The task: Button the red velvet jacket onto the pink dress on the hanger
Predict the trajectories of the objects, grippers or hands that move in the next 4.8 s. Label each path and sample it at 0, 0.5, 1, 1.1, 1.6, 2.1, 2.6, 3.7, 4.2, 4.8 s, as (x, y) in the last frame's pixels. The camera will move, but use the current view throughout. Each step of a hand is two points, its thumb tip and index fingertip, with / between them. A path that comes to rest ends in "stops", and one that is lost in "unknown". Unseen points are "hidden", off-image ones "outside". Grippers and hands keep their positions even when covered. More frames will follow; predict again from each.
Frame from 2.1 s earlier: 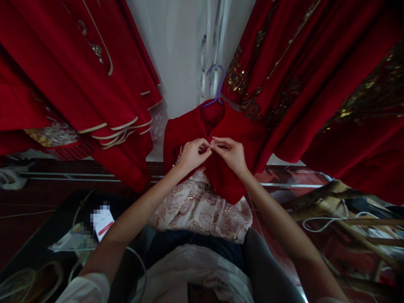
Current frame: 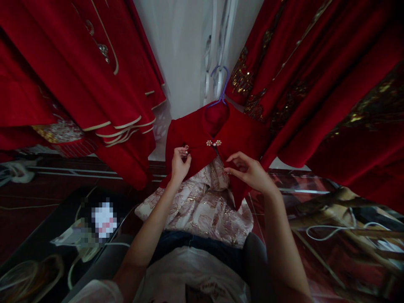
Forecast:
left hand: (188, 155)/(185, 150) (189, 155)/(187, 151) (189, 153)/(188, 150) (188, 153)/(188, 150) (185, 165)/(181, 156) (191, 173)/(189, 169) (192, 179)/(192, 172) (193, 180)/(194, 177) (195, 180)/(193, 176) (198, 177)/(194, 178)
right hand: (226, 171)/(227, 164) (198, 157)/(198, 155) (192, 150)/(191, 148) (192, 150)/(191, 148) (201, 161)/(201, 156) (205, 179)/(207, 171) (206, 182)/(211, 175) (198, 175)/(197, 173) (215, 161)/(212, 161) (212, 163)/(209, 164)

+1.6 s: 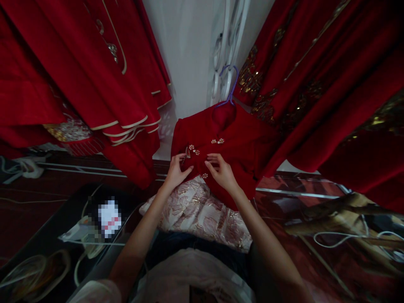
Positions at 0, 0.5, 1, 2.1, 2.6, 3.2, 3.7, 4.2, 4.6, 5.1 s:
left hand: (191, 166)/(187, 156) (198, 174)/(195, 171) (198, 180)/(198, 174) (199, 182)/(200, 178) (201, 182)/(199, 177) (204, 179)/(200, 179) (196, 156)/(198, 150) (201, 154)/(203, 153) (222, 142)/(222, 139) (221, 141)/(223, 141)
right hand: (208, 162)/(208, 157) (211, 181)/(214, 172) (213, 185)/(218, 177) (204, 176)/(203, 174) (223, 163)/(220, 163) (219, 165)/(216, 165) stops

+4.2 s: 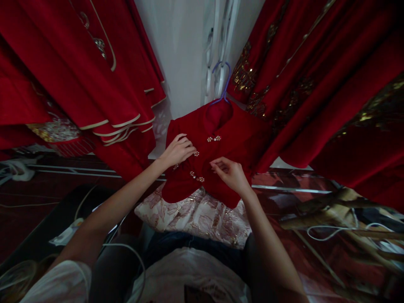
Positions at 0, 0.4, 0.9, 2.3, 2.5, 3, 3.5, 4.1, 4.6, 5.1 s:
red velvet jacket: (212, 152) (213, 153) (213, 153) (219, 128) (216, 134) (182, 151) stops
pink brocade dress: (198, 217) (198, 217) (198, 217) (198, 217) (210, 187) (208, 187) (208, 189) (207, 195) stops
left hand: (195, 152)/(197, 152) (216, 140)/(216, 137) (215, 139)/(217, 139) (186, 130)/(183, 127) (186, 124)/(184, 127) (177, 123)/(177, 120) (161, 128)/(159, 130) (208, 151)/(207, 151) (214, 163)/(212, 166) (213, 166)/(212, 167)
right hand: (213, 165)/(211, 165) (214, 165)/(211, 165) (212, 166)/(210, 167) (259, 120)/(262, 133) (263, 125)/(262, 131) (272, 129)/(270, 131) (275, 138)/(272, 141) (256, 149)/(256, 151) (285, 150)/(282, 152) unknown

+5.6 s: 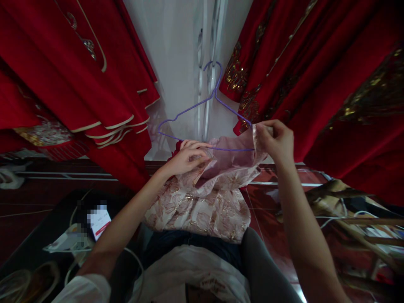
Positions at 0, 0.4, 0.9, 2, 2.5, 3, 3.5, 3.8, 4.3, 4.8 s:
red velvet jacket: (177, 149) (177, 149) (177, 149) (177, 149) (177, 149) (168, 168) (151, 148) (153, 150) (153, 156) (174, 153)
purple wire hanger: (213, 99) (217, 99) (218, 98) (217, 99) (218, 98) (217, 99) (219, 96) (220, 94) (219, 95) (213, 98)
left hand: (209, 161)/(208, 164) (205, 144)/(207, 148) (150, 139)/(153, 141) (170, 118)/(169, 120) (167, 125)/(171, 130) (170, 162)/(169, 159) (171, 111)/(173, 112) (167, 119)/(164, 115) (166, 120)/(161, 120) (201, 114)/(196, 117)
right hand: (259, 126)/(258, 126) (252, 117)/(253, 120) (253, 118)/(254, 120) (248, 120)/(250, 122) (246, 121)/(247, 123) (246, 121)/(249, 124) (252, 119)/(253, 122) (259, 117)/(258, 118) (257, 117)/(257, 119) (241, 119)/(244, 129)

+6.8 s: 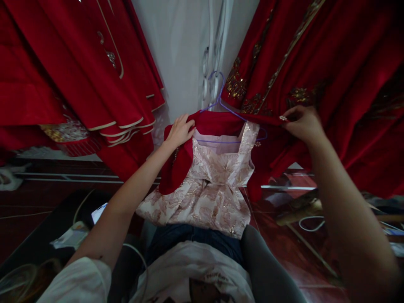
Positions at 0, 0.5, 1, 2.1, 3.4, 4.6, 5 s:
red velvet jacket: (202, 129) (204, 130) (207, 127) (211, 147) stops
left hand: (195, 129)/(195, 129) (195, 131)/(194, 130) (194, 132)/(191, 131) (209, 144)/(205, 137) (203, 145)/(207, 142) (211, 144)/(212, 144) (214, 146)/(215, 145)
right hand: (283, 124)/(284, 117) (296, 123)/(290, 118) (260, 129)/(263, 123) (212, 144)/(217, 134) (212, 142)/(215, 137) stops

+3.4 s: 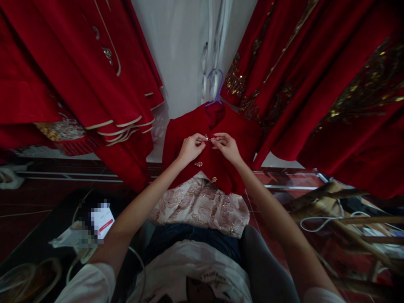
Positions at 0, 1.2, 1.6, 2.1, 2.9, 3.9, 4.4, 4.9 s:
left hand: (203, 144)/(207, 141) (211, 143)/(212, 143) (213, 145)/(215, 144) (195, 152)/(195, 146) (190, 153)/(185, 147) (190, 150)/(189, 148) stops
right hand: (212, 141)/(214, 136) (214, 140)/(214, 135) (214, 141)/(216, 135) (211, 164)/(215, 151) (195, 153)/(200, 146) (193, 147)/(193, 146) (193, 148)/(193, 147) (196, 152)/(192, 148)

